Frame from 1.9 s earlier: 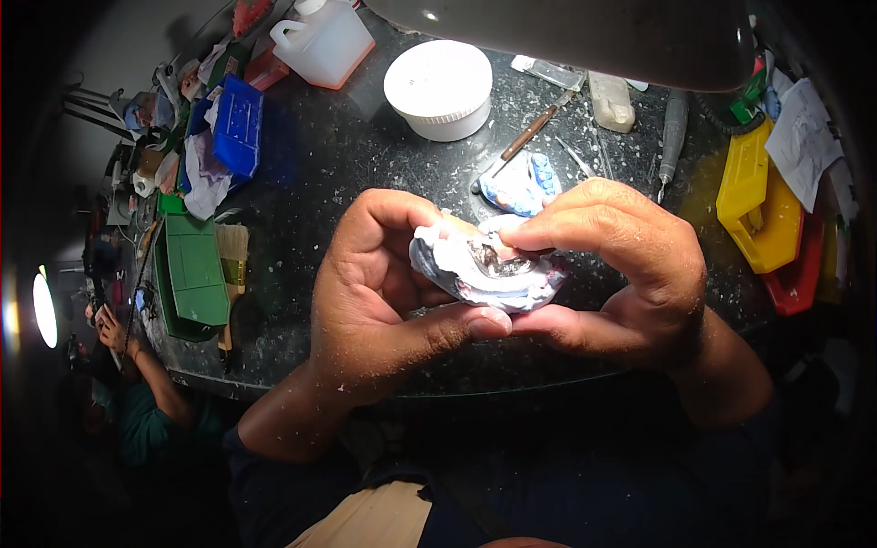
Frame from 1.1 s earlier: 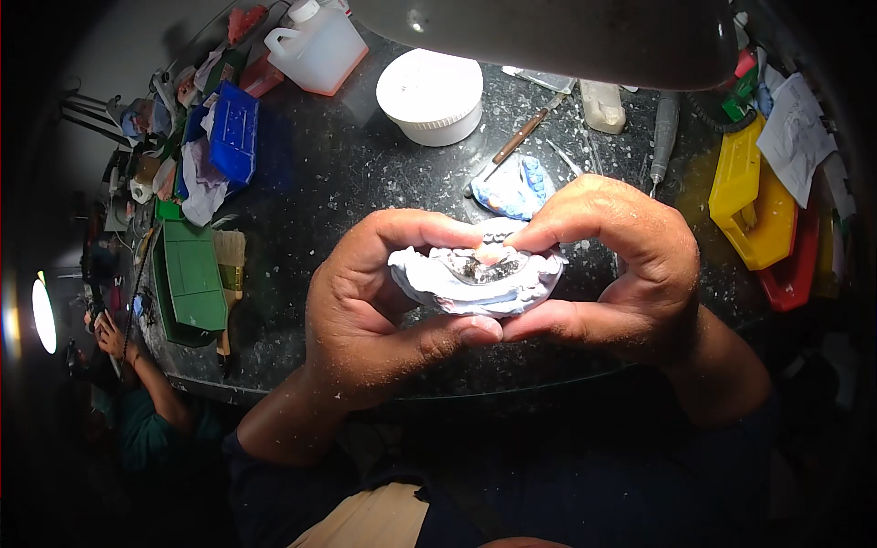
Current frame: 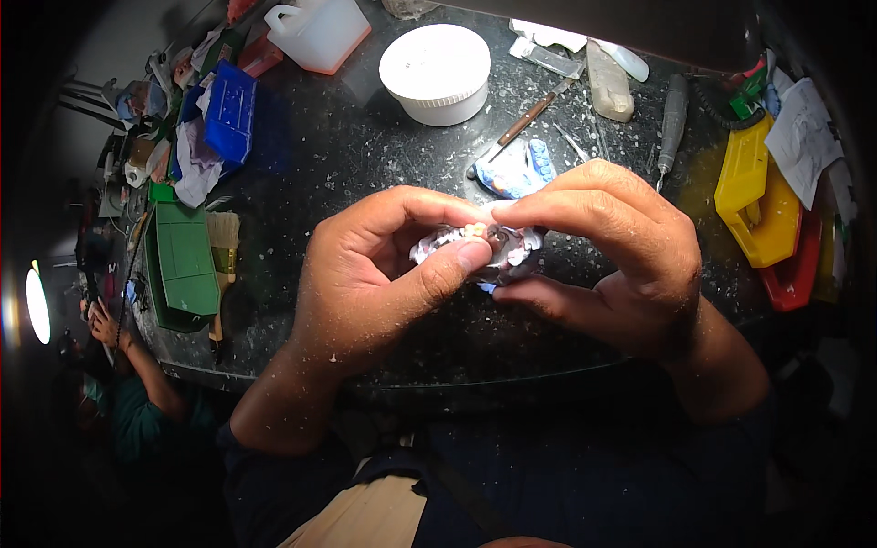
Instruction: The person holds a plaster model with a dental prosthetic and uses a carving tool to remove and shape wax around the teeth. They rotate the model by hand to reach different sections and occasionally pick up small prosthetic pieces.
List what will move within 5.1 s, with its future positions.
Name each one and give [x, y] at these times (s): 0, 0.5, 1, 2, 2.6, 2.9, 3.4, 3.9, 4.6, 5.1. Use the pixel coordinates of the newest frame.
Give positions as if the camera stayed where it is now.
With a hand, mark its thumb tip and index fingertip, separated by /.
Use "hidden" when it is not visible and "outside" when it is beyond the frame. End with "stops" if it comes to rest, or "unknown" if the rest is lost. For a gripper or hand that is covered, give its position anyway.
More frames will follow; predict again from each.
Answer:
large white plaster dental model: [482, 252] [538, 165] [559, 168] hidden [582, 227] stops
small metal partial denture with teeth: [476, 234] [410, 163] [421, 170] [467, 199] [485, 213] [484, 223] [499, 229] [504, 236] stops
small white plaster teeth segment: [505, 214] [505, 214] [505, 214] [501, 213] [489, 236] [475, 240] [486, 260] [485, 273] stops
left hand: [475, 250]/[479, 213] [385, 184]/[400, 154] [394, 188]/[408, 159] [447, 211]/[449, 185] [469, 224]/[469, 198] [475, 233]/[474, 203] [481, 237]/[482, 216] [482, 251]/[481, 229] stops
right hand: [516, 294]/[511, 214] [575, 187]/[571, 133] [594, 183]/[606, 148] [544, 213]/[544, 193] [538, 234]/[531, 205] [532, 244]/[525, 210] [517, 267]/[527, 211] [518, 283]/[531, 223] stops

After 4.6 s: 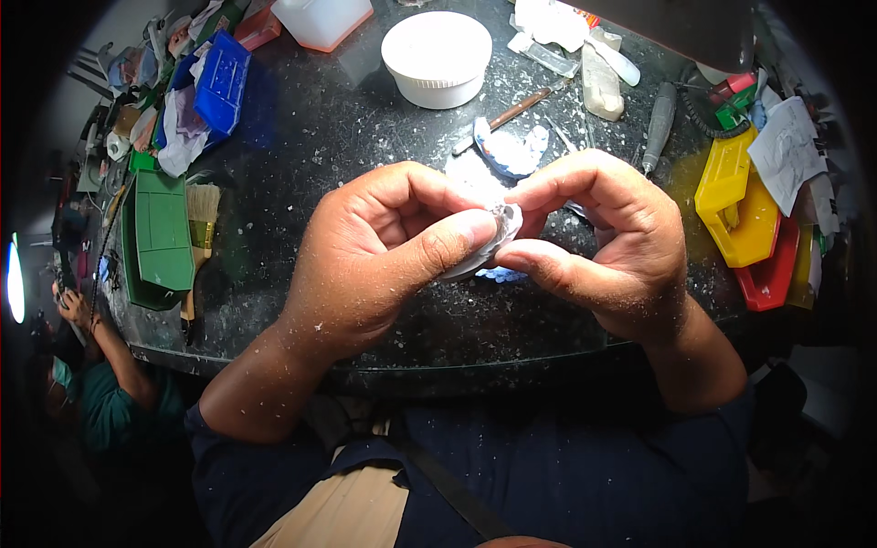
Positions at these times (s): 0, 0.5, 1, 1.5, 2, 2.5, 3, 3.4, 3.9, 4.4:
large white plaster dental model: [576, 209] [576, 209] [576, 209] [576, 209] [580, 188] [583, 173] [532, 203] [524, 210] stops
small metal partial denture with teeth: [500, 216] [500, 218] [496, 217] [467, 188] [434, 150] [451, 176] stops
small white plaster teeth segment: [488, 242] [490, 242] [499, 231] [502, 217] [509, 192] [518, 196] stops
left hand: [476, 223]/[479, 206] [478, 228]/[481, 208] [482, 226]/[487, 204] [448, 200]/[454, 168] [411, 158]/[425, 129] [433, 187]/[443, 154] [438, 196]/[449, 168] stops
right hand: [514, 264]/[520, 203] [514, 264]/[520, 207] [518, 259]/[526, 204] [529, 236]/[538, 183] [534, 203]/[541, 171] [602, 190]/[602, 152] [556, 242]/[540, 176] [551, 247]/[534, 182] [551, 248]/[534, 185] [551, 255]/[534, 188]

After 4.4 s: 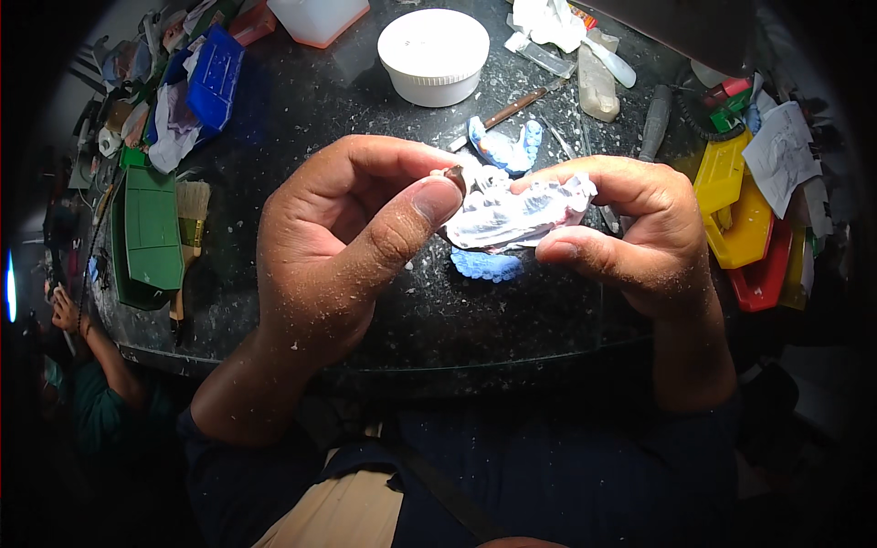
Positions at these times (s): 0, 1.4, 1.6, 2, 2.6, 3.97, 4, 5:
large white plaster dental model: [519, 214] hidden [531, 193] [531, 194] [514, 198] [605, 95] [605, 95] [497, 201]
small metal partial denture with teeth: [449, 175] [417, 188] [418, 186] [417, 186] [423, 168] [402, 133] [403, 132] [453, 182]
left hand: [427, 192]/[442, 164] [387, 193]/[408, 162] [392, 197]/[409, 159] [399, 203]/[410, 155] [403, 184]/[410, 145] [369, 149]/[390, 122] [369, 149]/[389, 122] [426, 197]/[431, 164]

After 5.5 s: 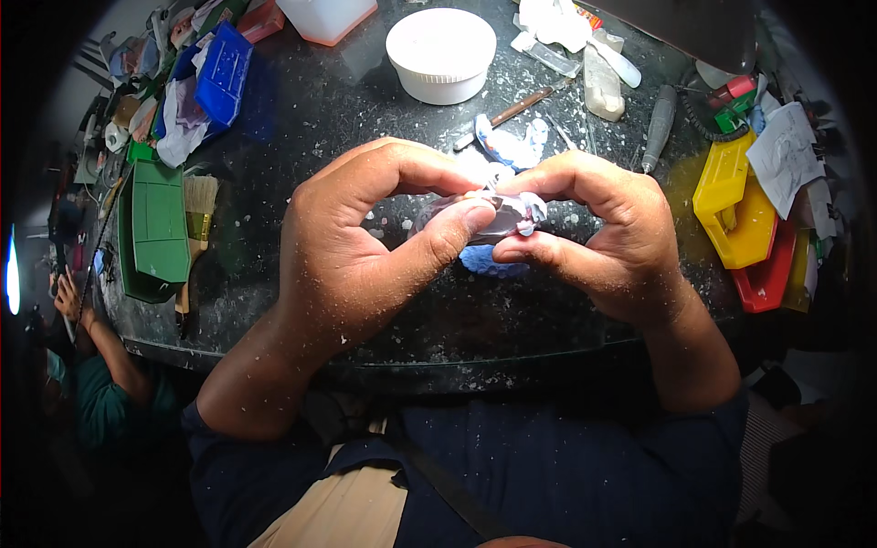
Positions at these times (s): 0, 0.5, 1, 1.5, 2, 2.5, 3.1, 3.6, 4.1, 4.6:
large white plaster dental model: [491, 216] [479, 215] [489, 240] [492, 233] [462, 207] [438, 146] [427, 144] [440, 153] [446, 146] [450, 150]
small metal partial denture with teeth: [482, 200] [482, 208] [486, 222] [498, 219] [434, 196] [427, 139] [418, 135] [433, 145] [439, 138] [441, 141]
yellow plaster dental cast: hidden hidden hidden hidden hidden hidden hidden [807, 240] [749, 258] [749, 258]
left hand: [462, 215]/[462, 182] [470, 225]/[470, 182] [482, 232]/[477, 202] [478, 228]/[475, 201] [424, 197]/[427, 172] [410, 144]/[404, 131] [413, 137]/[409, 124] [422, 149]/[419, 134] [426, 143]/[424, 128] [427, 146]/[424, 129]
right hand: [511, 247]/[516, 198] [513, 252]/[516, 195] [512, 279]/[523, 221] [507, 272]/[525, 218] [493, 267]/[517, 191] [801, 233]/[802, 217] [752, 249]/[753, 240] [808, 244]/[818, 241] [771, 240]/[772, 229] [769, 226]/[770, 217]

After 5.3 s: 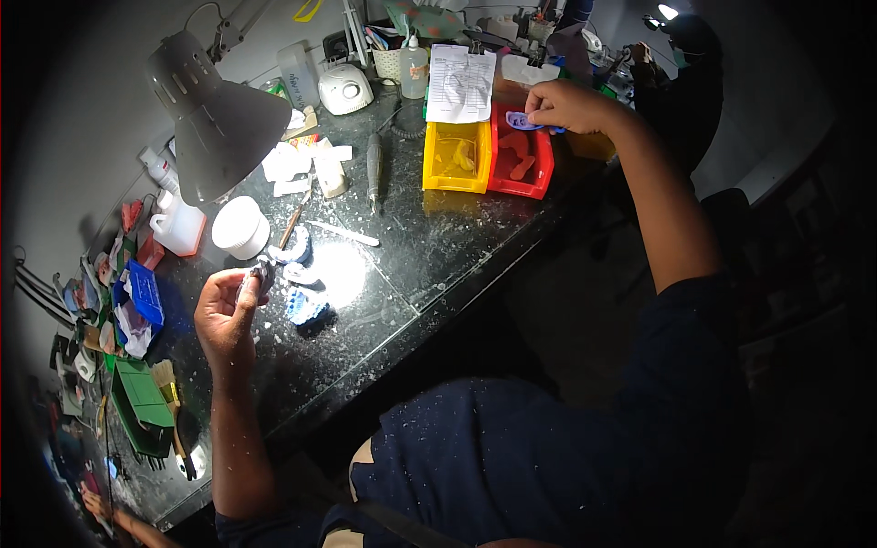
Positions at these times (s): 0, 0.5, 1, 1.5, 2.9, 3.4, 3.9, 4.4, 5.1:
large white plaster dental model: [259, 275] [259, 275] [257, 267] [285, 281] stops
small metal partial denture with teeth: [254, 274] [255, 272] [251, 266] [282, 286] [285, 282] [286, 284] [285, 284] [286, 285] [282, 247]
small blue impression tray: [529, 122] [529, 173] hidden hidden hidden hidden hidden hidden hidden
left hand: [250, 278]/[246, 271] [249, 277]/[247, 270] [240, 273]/[246, 267] [268, 285]/[268, 270] [271, 296]/[259, 272] stops
right hand: [531, 118]/[532, 112] [533, 98]/[534, 95] [311, 236]/[304, 216] [287, 259]/[280, 252] [302, 287]/[280, 267] [303, 287]/[280, 268] [303, 287]/[281, 267] [304, 288]/[282, 268] [294, 258]/[283, 242]

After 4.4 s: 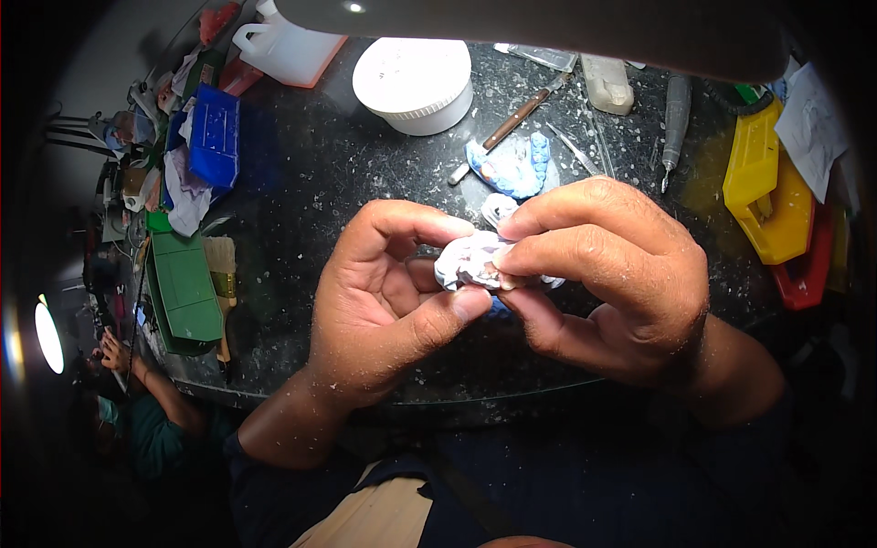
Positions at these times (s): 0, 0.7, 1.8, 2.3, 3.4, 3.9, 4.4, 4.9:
large white plaster dental model: [488, 263] [490, 256] [497, 256] [428, 222] hidden hidden hidden hidden
small metal partial denture with teeth: [503, 275] [542, 213] [558, 158] [552, 156] [493, 254] [442, 221] [421, 206] [428, 209]
slim metal carving scalpel: [578, 155] [578, 155] [578, 155] [578, 155] [578, 155] [578, 155] [589, 151] [611, 170]
left hand: [477, 300]/[448, 217] [469, 295]/[441, 209] [461, 297]/[437, 214] [395, 243]/[375, 170] [452, 269]/[457, 217] [386, 222]/[396, 197] [374, 214]/[392, 187] [391, 235]/[420, 169]
right hand: [528, 284]/[519, 253] [558, 256]/[552, 209] [601, 161]/[547, 153] [592, 164]/[545, 155] [522, 269]/[495, 236] [621, 125]/[624, 114] [610, 158]/[618, 145] [617, 170]/[563, 107]

